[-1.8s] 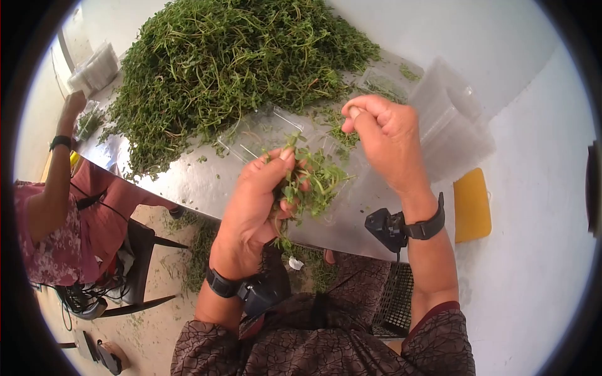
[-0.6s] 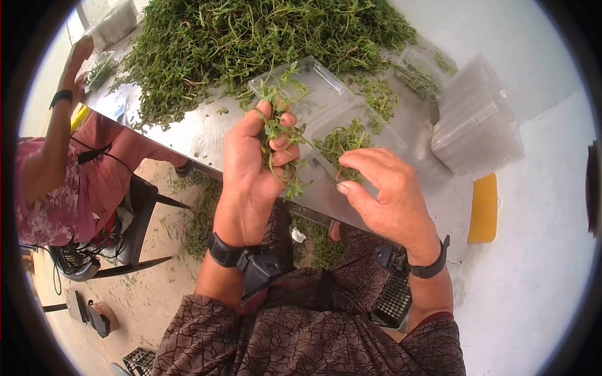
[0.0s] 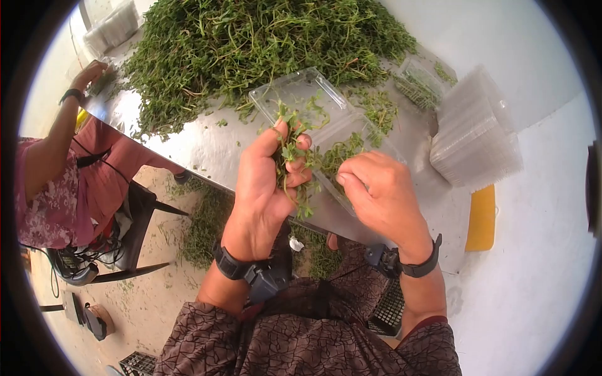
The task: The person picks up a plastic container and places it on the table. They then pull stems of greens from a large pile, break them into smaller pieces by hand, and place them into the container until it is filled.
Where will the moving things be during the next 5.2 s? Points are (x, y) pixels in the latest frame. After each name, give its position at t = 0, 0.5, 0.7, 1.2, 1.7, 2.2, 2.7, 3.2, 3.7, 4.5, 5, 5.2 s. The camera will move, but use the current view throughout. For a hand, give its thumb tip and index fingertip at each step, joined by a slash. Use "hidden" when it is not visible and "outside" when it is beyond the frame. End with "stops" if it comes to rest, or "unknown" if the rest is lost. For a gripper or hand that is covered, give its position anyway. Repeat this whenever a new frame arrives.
bunch of leafy green stems: (293, 155) (288, 139) (291, 129) (306, 130) (282, 128) (300, 128) (343, 144) (342, 150) (351, 145) (356, 169) (293, 156) (300, 163)
left hand: (278, 122)/(290, 128) (268, 111)/(282, 114) (270, 101)/(288, 101) (275, 107)/(301, 104) (259, 107)/(280, 97) (280, 110)/(302, 105) (328, 112)/(338, 117) (323, 117)/(336, 120) (344, 119)/(349, 116) (351, 147)/(360, 151) (281, 134)/(296, 131) (290, 138)/(310, 138)
right hand: (344, 179)/(348, 179) (351, 174)/(357, 163) (342, 186)/(358, 159) (348, 175)/(356, 168) (388, 163)/(390, 153) (404, 171)/(403, 160) (390, 174)/(393, 159) (399, 162)/(400, 148) (392, 162)/(401, 138) (415, 142)/(415, 137) (381, 146)/(382, 145) (391, 145)/(393, 143)

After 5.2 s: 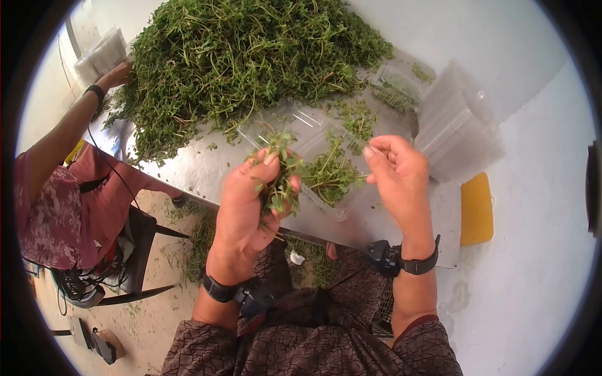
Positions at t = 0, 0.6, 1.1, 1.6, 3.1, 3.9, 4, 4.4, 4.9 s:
clear plastic clamshell container: (310, 153) (310, 153) (310, 153) (310, 153) (310, 153) (310, 153) (310, 153) (310, 153) (343, 152)
bunch of leafy green stems: (279, 176) (329, 196) (321, 186) (280, 178) (276, 168) (335, 160) (343, 166) hidden hidden
left hand: (269, 155)/(287, 153) (332, 180)/(344, 180) (312, 168)/(323, 174) (271, 147)/(292, 156) (275, 136)/(298, 146) (304, 109)/(345, 125) (293, 112)/(340, 124) (347, 179)/(339, 156) (353, 193)/(341, 171)
right hand: (364, 150)/(368, 148) (343, 167)/(338, 167) (377, 127)/(368, 137) (366, 148)/(368, 150) (370, 143)/(367, 143) (376, 184)/(375, 182) (381, 188)/(380, 184) (373, 201)/(376, 187) (370, 205)/(375, 194)

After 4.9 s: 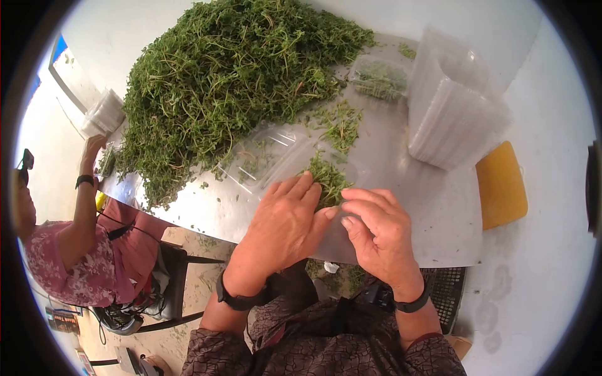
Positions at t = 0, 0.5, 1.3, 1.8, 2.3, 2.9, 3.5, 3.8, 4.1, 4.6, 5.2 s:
clear plastic clamshell container: (293, 175) (294, 180) (286, 176) (280, 186) (281, 184) (281, 184) (281, 184) (281, 184) (281, 184) (292, 184) (291, 184)
small clump of loose green leaves: (340, 124) (340, 124) (340, 124) (340, 124) (332, 126) (359, 135) (312, 183) hidden hidden hidden hidden
left hand: (328, 210)/(316, 187) (324, 257)/(313, 215) (321, 259)/(303, 210) (308, 263)/(291, 222) (288, 269)/(276, 233) (289, 260)/(278, 229) (284, 261)/(273, 232) (273, 258)/(260, 231) (289, 249)/(282, 211) (300, 238)/(293, 220) (305, 252)/(296, 218)
right hand: (348, 219)/(350, 207) (331, 225)/(330, 200) (322, 225)/(324, 198) (344, 147)/(358, 131) (324, 135)/(347, 122) (355, 125)/(348, 117) (322, 174)/(312, 169) (333, 183)/(321, 175) (318, 198)/(304, 185) (327, 201)/(334, 202) (315, 235)/(326, 213)

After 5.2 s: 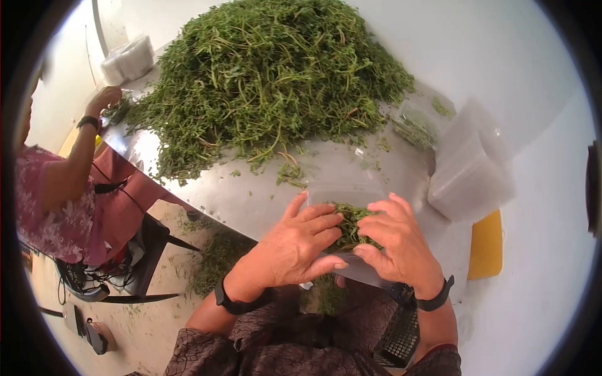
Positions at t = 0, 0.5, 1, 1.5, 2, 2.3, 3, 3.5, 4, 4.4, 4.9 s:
clear plastic clamshell container: (344, 201) (357, 190) (366, 186) stops
branching green sprig: hidden hidden hidden hidden (263, 152) (266, 168) (318, 179) (344, 207) (351, 244) (349, 256) (346, 266)
left hand: (342, 266)/(336, 233) (340, 250)/(343, 224) (284, 190)/(296, 172) (258, 140)/(258, 129) (269, 154)/(261, 152) (262, 147)/(266, 155) (299, 169)/(309, 166) (324, 191)/(336, 186) (350, 244)/(361, 232) (349, 253)/(355, 249) (348, 263)/(353, 254)
right hand: (355, 252)/(365, 235) (380, 241)/(379, 234) (384, 245)/(384, 233) (381, 251)/(384, 236) (384, 250)/(385, 235) (381, 248)/(383, 235) (374, 217)/(386, 171) (360, 209)/(357, 199) (363, 251)/(361, 245) (357, 271)/(359, 265) (356, 278)/(358, 276)

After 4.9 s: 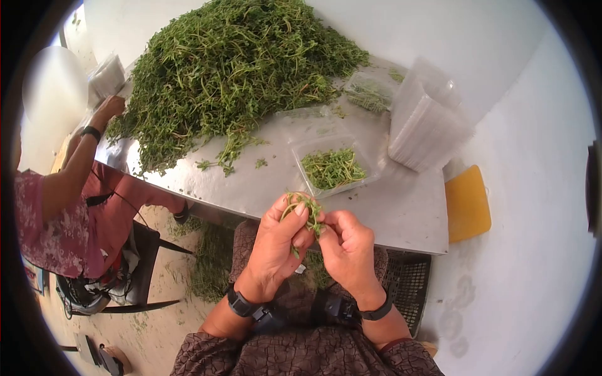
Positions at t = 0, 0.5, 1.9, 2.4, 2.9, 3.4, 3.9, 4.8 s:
branching green sprig: (307, 214) (290, 218) (340, 144) (354, 158) hidden hidden hidden hidden
thick-stemmed green sprig: hidden hidden hidden hidden hidden hidden (227, 141) (285, 109)
left hand: (305, 208)/(309, 200) (288, 211)/(298, 206) (328, 139)/(334, 139) (318, 158)/(316, 150) (340, 197)/(337, 181) (261, 160)/(261, 140) (226, 152)/(224, 147) (282, 119)/(288, 114)
right hand: (320, 226)/(322, 224) (336, 216)/(335, 217) (361, 186)/(360, 183) (380, 176)/(383, 165) (351, 173)/(354, 168) (355, 176)/(357, 162) (352, 181)/(356, 168) (356, 182)/(361, 162)

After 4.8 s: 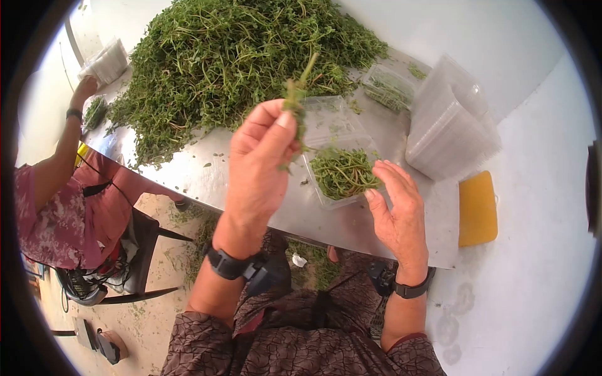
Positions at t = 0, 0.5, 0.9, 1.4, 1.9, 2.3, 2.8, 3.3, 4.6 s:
thick-stemmed green sprig: (295, 105) (362, 166) hidden hidden hidden hidden hidden hidden hidden
left hand: (291, 118)/(299, 113) (299, 166)/(311, 153) (346, 202)/(345, 176) (277, 187)/(282, 168) (232, 186)/(233, 170) (234, 185)/(236, 168) (231, 182)/(237, 167) (233, 185)/(237, 168) (231, 186)/(232, 168)
right hand: (371, 192)/(379, 170) (379, 193)/(384, 176) (358, 181)/(363, 170) (362, 170)/(364, 154) (379, 238)/(381, 218) (434, 322)/(431, 287) (382, 348)/(387, 341) (364, 369)/(369, 362) (352, 330)/(359, 331)

